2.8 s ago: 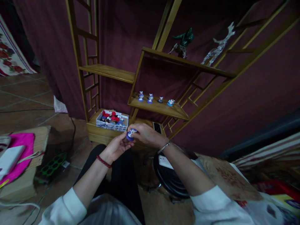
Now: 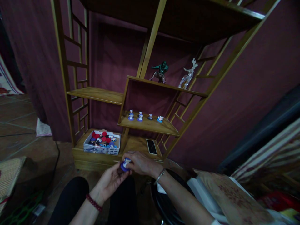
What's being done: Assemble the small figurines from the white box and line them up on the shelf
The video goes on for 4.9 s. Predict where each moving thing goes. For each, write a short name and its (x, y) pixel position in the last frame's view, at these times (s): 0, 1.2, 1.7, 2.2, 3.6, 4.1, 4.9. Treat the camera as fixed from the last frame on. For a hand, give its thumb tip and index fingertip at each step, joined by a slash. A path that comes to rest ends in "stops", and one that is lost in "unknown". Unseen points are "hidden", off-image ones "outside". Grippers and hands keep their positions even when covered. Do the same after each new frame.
purple and white figurine on a round purple base: (126, 164) (125, 165) (122, 159) (127, 159) (131, 163) (134, 162) (142, 149)
left hand: (122, 164)/(126, 164) (122, 167)/(124, 166) (117, 160)/(121, 161) (121, 160)/(126, 161) (128, 165)/(130, 159) (130, 166)/(132, 164) (139, 153)/(141, 152)
right hand: (127, 166)/(123, 162) (126, 167)/(122, 163) (123, 161)/(119, 156) (128, 161)/(123, 159) (132, 163)/(128, 160) (135, 165)/(131, 160) (143, 152)/(141, 150)

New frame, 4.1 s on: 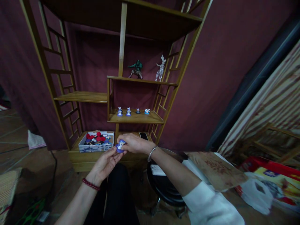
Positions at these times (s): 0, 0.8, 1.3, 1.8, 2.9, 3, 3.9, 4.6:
purple and white figurine on a round purple base: (120, 146) (128, 136) (129, 129) (130, 126) (134, 122) (133, 122) (138, 117) (139, 115)
left hand: (117, 149)/(119, 147) (126, 139)/(127, 137) (127, 130)/(128, 128) (128, 127)/(130, 125) (133, 123)/(134, 120) (133, 123)/(134, 120) (137, 119)/(137, 116) (139, 116)/(137, 114)
right hand: (121, 147)/(118, 144) (129, 138)/(127, 136) (129, 129)/(127, 128) (131, 126)/(129, 125) (134, 122)/(131, 119) (134, 121)/(131, 119) (138, 117)/(136, 115) (139, 115)/(138, 113)

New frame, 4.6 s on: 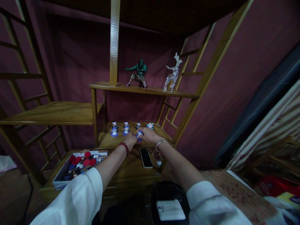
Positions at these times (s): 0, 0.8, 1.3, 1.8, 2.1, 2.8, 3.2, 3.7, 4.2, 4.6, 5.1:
left hand: (140, 139)/(137, 135) (135, 143)/(139, 142) (137, 141)/(139, 138) stops
right hand: (139, 137)/(137, 133) (138, 137)/(137, 133) (138, 134)/(136, 130) (139, 134)/(136, 130) (139, 134)/(137, 130) (139, 134)/(136, 127) (145, 131)/(142, 130) (145, 134)/(140, 131) (145, 134)/(139, 130) (146, 135)/(140, 131) (139, 138)/(140, 131)

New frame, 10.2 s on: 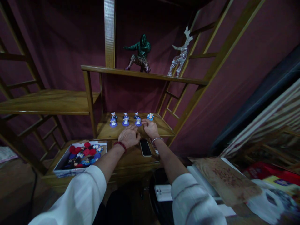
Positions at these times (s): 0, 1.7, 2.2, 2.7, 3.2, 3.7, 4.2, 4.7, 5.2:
small light blue figurine piece: hidden hidden hidden hidden hidden hidden (89, 158) (91, 153) (95, 151)
right hand: (146, 124)/(142, 121) (105, 211)/(101, 210) (90, 189)/(85, 190) (90, 162)/(87, 160) (90, 162)/(91, 166) (88, 161)/(88, 164) (90, 158)/(85, 158) (94, 153)/(90, 151) (97, 151)/(95, 147)

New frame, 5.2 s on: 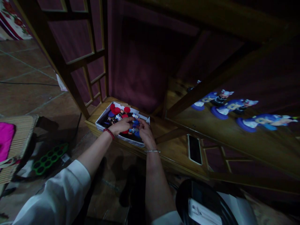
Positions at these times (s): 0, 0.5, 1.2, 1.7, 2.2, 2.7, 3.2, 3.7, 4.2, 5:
small white and purple figurine piece: hidden hidden hidden hidden hidden hidden hidden (118, 128) (125, 126) (136, 126)
left hand: (132, 126)/(137, 121) (120, 124)/(124, 124) (115, 126)/(121, 123) (118, 122)/(121, 119) (115, 128)/(117, 127) (116, 131)/(117, 127) (116, 126)/(120, 126) (117, 124)/(122, 122) (124, 123)/(129, 122) (121, 119)/(122, 117)
right hand: (140, 125)/(137, 119) (136, 127)/(133, 125) (127, 127)/(123, 125) (129, 122)/(126, 123) (126, 127)/(123, 126) stops

